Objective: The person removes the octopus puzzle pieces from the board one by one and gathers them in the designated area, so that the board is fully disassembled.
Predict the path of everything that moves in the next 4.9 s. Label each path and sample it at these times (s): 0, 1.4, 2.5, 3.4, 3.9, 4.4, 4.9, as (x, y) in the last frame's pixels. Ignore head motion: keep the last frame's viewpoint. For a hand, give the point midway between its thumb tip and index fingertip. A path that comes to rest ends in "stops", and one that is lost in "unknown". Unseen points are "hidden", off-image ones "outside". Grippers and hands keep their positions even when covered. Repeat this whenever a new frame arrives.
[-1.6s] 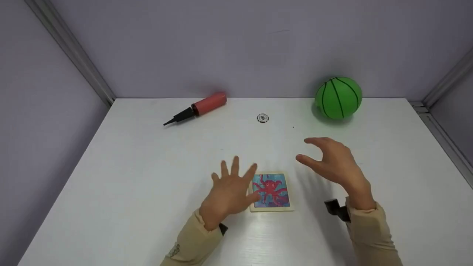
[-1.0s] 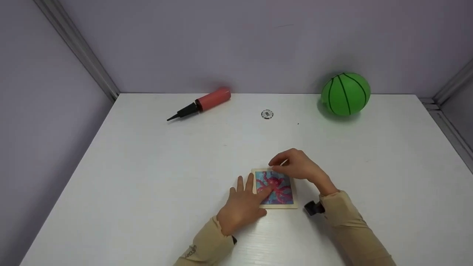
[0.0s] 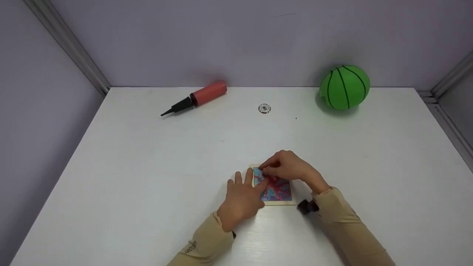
blue corner puzzle piece with pink tab: (259, 173) (259, 171) (300, 154) (302, 159) (302, 159) hidden hidden
right hand: (262, 168) (261, 165) (303, 151) (304, 155) (304, 154) (292, 154) (274, 165)

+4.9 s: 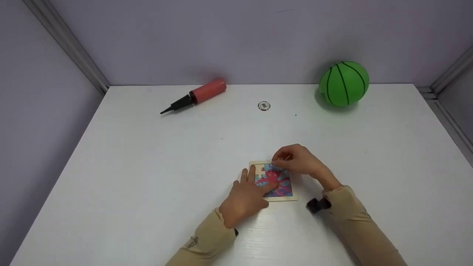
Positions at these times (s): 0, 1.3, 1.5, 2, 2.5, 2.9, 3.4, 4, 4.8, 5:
blue edge puzzle piece with two tabs: (271, 168) (269, 167) (269, 167) (269, 167) (267, 162) (278, 151) (295, 143) (318, 148) (322, 153) (322, 154)
right hand: (273, 161) (271, 162) (272, 163) (272, 164) (272, 161) (281, 150) (298, 140) (321, 143) (325, 149) (325, 150)

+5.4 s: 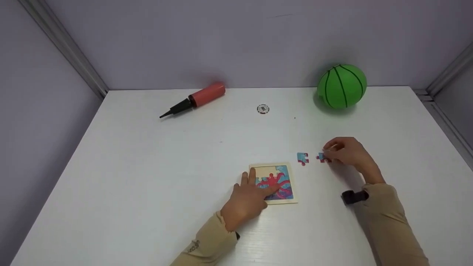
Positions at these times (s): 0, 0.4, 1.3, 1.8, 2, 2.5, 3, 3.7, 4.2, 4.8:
blue corner puzzle piece with pink patch: (282, 170) (282, 170) (282, 170) (282, 170) (282, 170) (282, 170) (281, 170) (281, 170) (286, 165) (308, 152)
right hand: (324, 150) (317, 145) (296, 153) (286, 161) (284, 164) (284, 166) (284, 166) (282, 167) (287, 162) (309, 148)

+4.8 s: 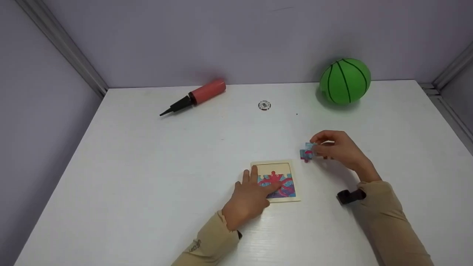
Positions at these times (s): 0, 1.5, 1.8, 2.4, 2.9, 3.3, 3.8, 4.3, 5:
blue corner puzzle piece with pink patch: (310, 149) (351, 157) stops
left hand: (274, 191) (275, 190) (275, 191) (270, 186) (272, 194) (276, 194) (272, 190) (279, 199) (279, 204)
right hand: (312, 145) (352, 151) (350, 153) (349, 145) (318, 143) (281, 155) (272, 159) (271, 162) (269, 169)

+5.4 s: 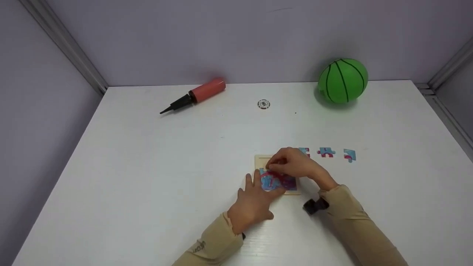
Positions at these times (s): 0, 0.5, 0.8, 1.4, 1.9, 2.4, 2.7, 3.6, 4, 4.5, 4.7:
blue edge puzzle piece with pink tentacle: (265, 172) (265, 172) (265, 172) (265, 172) (265, 172) (267, 164) (274, 161) (308, 170) stops
right hand: (269, 166) (269, 166) (268, 166) (268, 166) (268, 167) (271, 160) (281, 156) (310, 165) stops

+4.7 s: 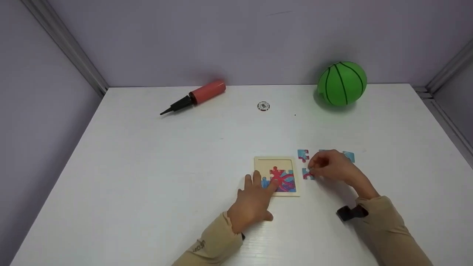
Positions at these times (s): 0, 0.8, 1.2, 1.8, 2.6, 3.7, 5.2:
pink octopus body puzzle piece: (276, 174) (276, 174) (276, 174) (276, 174) (277, 174) (278, 174) (322, 172)
right hand: (309, 168) (308, 164) (300, 162) (276, 161) (275, 167) (276, 167) (320, 163)

